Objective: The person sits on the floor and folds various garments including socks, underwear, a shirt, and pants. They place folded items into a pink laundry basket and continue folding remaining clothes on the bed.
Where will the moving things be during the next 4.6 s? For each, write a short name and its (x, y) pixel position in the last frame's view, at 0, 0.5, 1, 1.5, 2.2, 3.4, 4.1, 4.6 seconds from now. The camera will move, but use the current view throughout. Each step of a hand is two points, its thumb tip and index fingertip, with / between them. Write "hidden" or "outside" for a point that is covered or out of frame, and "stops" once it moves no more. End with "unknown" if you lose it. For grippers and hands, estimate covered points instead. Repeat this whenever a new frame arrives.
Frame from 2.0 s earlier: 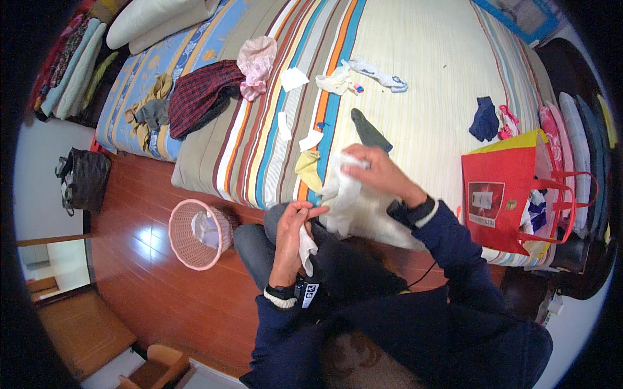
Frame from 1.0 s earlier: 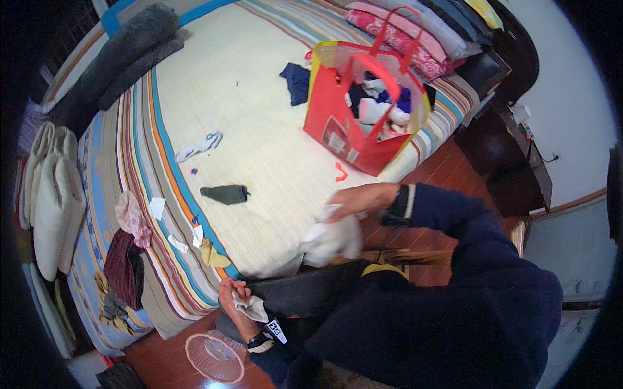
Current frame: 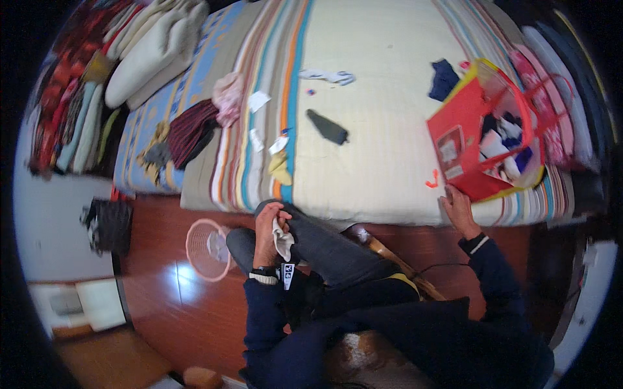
pink laundry basket: (208, 250) (209, 247) (213, 250) (219, 246) (240, 248) stops
plain white sock: (282, 240) (212, 272) (238, 278) (243, 265) (243, 289) (243, 279) stops
small orange plastic hook: (433, 180) (384, 172) (191, 231) (191, 231) (191, 231) hidden hidden hidden
yellow sock: (279, 167) (279, 167) (279, 167) (279, 170) hidden (301, 122) stops
dark green sock: (328, 127) (328, 127) (328, 127) (328, 127) (299, 112) (292, 128) stops
small blue clip: (286, 131) (286, 131) (286, 131) (286, 131) (286, 131) (300, 137) (334, 161) (337, 161)
left hand: (273, 207)/(278, 207) (198, 259)/(207, 258) (226, 269)/(229, 270) (236, 263)/(237, 261) (233, 276)/(236, 277) (233, 267)/(238, 269) stops
right hand: (443, 201)/(448, 194) (385, 173)/(384, 173) (214, 232)/(208, 218) (289, 175)/(283, 164) (312, 116)/(303, 106) (305, 137)/(307, 142) (338, 163)/(339, 162) (341, 161)/(343, 162)

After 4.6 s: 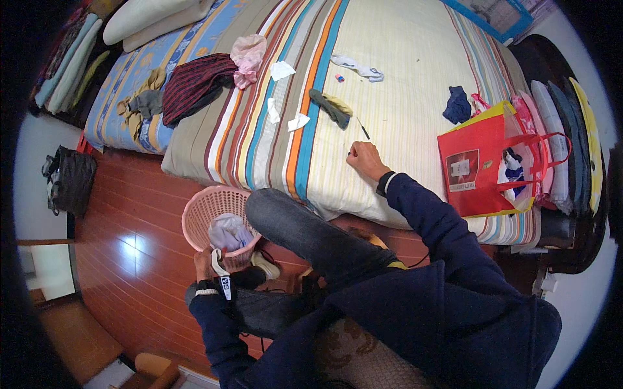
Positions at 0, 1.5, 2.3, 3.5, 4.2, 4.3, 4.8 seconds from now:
plain white sock: (218, 263) (214, 258) (221, 276) (226, 278) (228, 271) (230, 272) (235, 276)
dark green sock: (329, 108) (329, 108) (329, 108) (351, 71) (228, 177) (209, 167) (291, 118)
white sock with blue pattern: (357, 67) (357, 67) (357, 67) (342, 63) (245, 161) (251, 153) (270, 127)
folded white paper scrap: (298, 122) (298, 122) (298, 122) (298, 122) (242, 199) (237, 195) (242, 225)
narrow white paper strip: (273, 110) (273, 110) (273, 110) (273, 110) (273, 110) (273, 110) (253, 119)
square white paper: (282, 70) (282, 70) (282, 70) (282, 70) (282, 70) (282, 70) (268, 106)
left hand: (208, 245)/(214, 250) (205, 242)/(211, 246) (213, 257)/(216, 260) (213, 260)/(218, 263) (214, 252)/(218, 257) (214, 253)/(219, 260) (218, 257)/(222, 262)
right hand: (353, 154)/(354, 155) (551, 173)/(552, 168) (331, 106)/(334, 101) (355, 78)/(355, 66) (246, 179)/(238, 169) (223, 178)/(215, 165) (269, 122)/(263, 116)

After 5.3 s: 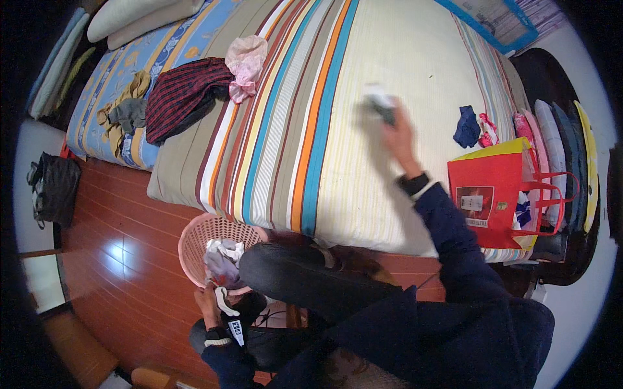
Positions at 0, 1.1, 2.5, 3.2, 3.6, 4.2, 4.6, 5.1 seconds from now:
pink laundry basket: (220, 253) (215, 255) (224, 264) (196, 253) (197, 250) (198, 245) stops
plain white sock: (225, 302) (217, 300) (228, 311) (202, 306) (206, 301) (208, 290) (208, 286) (207, 291)
dark green sock: (385, 111) (261, 156) hidden hidden hidden hidden hidden (350, 138)
white sock with blue pattern: (378, 95) hidden (309, 69) (326, 106) stops
red plaid garment: (186, 97) (186, 97) (186, 97) (186, 97) (195, 76) (233, 138) (252, 189) (253, 10)
pink garment: (245, 66) (245, 66) (245, 66) (245, 66) (253, 70) (252, 126) (254, 155) (258, 193)
black garment: hidden hidden hidden hidden (189, 111) (199, 102) (208, 160) outside
left hand: (210, 281)/(214, 284) (204, 282)/(208, 283) (213, 293)/(219, 295) (184, 291)/(189, 292) (185, 286)/(189, 287) (185, 277)/(188, 283) (186, 272)/(188, 277) (184, 278)/(188, 282)
right hand: (379, 129)/(381, 111) (276, 165)/(266, 155) (310, 94)/(305, 86) (277, 95)/(269, 55) (249, 36)/(242, 39) (274, 118)/(262, 118) (251, 146)/(236, 115) outside

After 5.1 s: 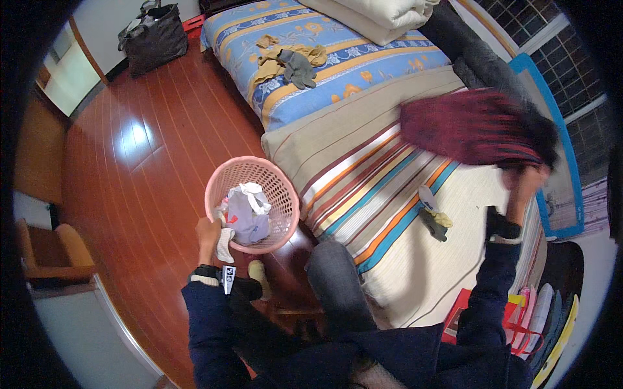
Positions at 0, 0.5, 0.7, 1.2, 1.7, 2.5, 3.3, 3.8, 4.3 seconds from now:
pink laundry basket: (252, 204) (252, 201) (245, 206) (230, 193) (224, 179) (236, 183) (230, 182) (230, 181) (235, 194)
plain white sock: (225, 245) (226, 242) (227, 240) (228, 228) (247, 214) (267, 224) (256, 226) (267, 219) (239, 231)
red plaid garment: (472, 128) (269, 250) (342, 197) (385, 170) (376, 177) stops
pink garment: (350, 215) (330, 245) (410, 210) (410, 227) (412, 234) stops
black garment: (540, 136) (277, 235) (379, 145) (415, 183) (428, 191) stops
small tan stocking: (267, 42) (267, 42) (267, 42) (267, 42) (267, 42) (267, 42) (249, 47) (199, 195) (199, 195)
left hand: (218, 219)/(214, 224) (220, 214)/(214, 217) (216, 215)/(210, 218) (212, 210)/(216, 212) (218, 203)/(222, 205) (243, 217)/(247, 220) (234, 217)/(237, 218) (240, 210)/(246, 215) (224, 222)/(223, 225)
right hand: (523, 156)/(524, 149) (315, 227)/(304, 224) (401, 178)/(391, 166) (410, 203)/(413, 186) (392, 244)/(396, 243) (290, 65)/(291, 60) (251, 62)/(250, 49) (287, 178)/(275, 166) (341, 272)/(328, 256)

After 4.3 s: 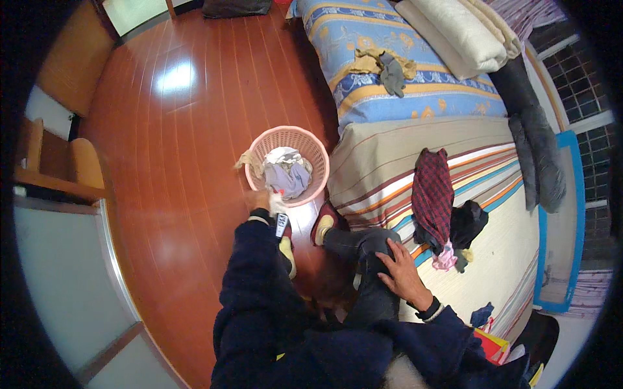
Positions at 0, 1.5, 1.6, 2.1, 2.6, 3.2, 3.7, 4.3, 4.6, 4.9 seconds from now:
plain white sock: (276, 203) (270, 172) (277, 165) (381, 254) (413, 309) (414, 300) (409, 299) (395, 295) (396, 291) (394, 289)
small tan stocking: (248, 160) (282, 160) (287, 166) stops
left hand: (265, 190)/(261, 192) (277, 149)/(277, 149) (281, 145)/(282, 144) (382, 238)/(387, 236) (406, 319)/(412, 307) (385, 302)/(386, 293) (369, 301)/(372, 301) (384, 280)/(379, 279) (374, 271)/(362, 272) (358, 261)/(348, 263)
right hand: (383, 272)/(378, 254) (374, 270)/(370, 257) (373, 270)/(368, 257) (384, 255)/(383, 248) (430, 305)/(423, 303) (434, 307)/(431, 298) (438, 297)/(434, 288) (423, 301)/(415, 298) (426, 301)/(420, 297) (426, 299)/(422, 292)

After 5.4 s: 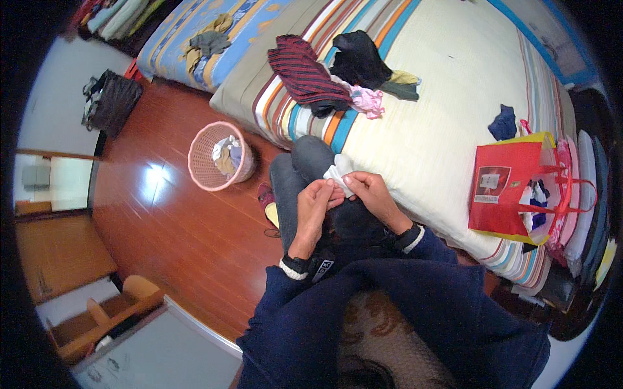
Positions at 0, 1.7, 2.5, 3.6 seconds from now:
plain white sock: (339, 173) (340, 186) (348, 152) (341, 143)
left hand: (329, 180)/(336, 184) (324, 187)/(327, 183) (343, 154)/(335, 155) (347, 145)/(339, 148)
right hand: (343, 185)/(340, 184) (335, 187)/(338, 182) (433, 96)/(430, 94) (386, 54)/(384, 50)

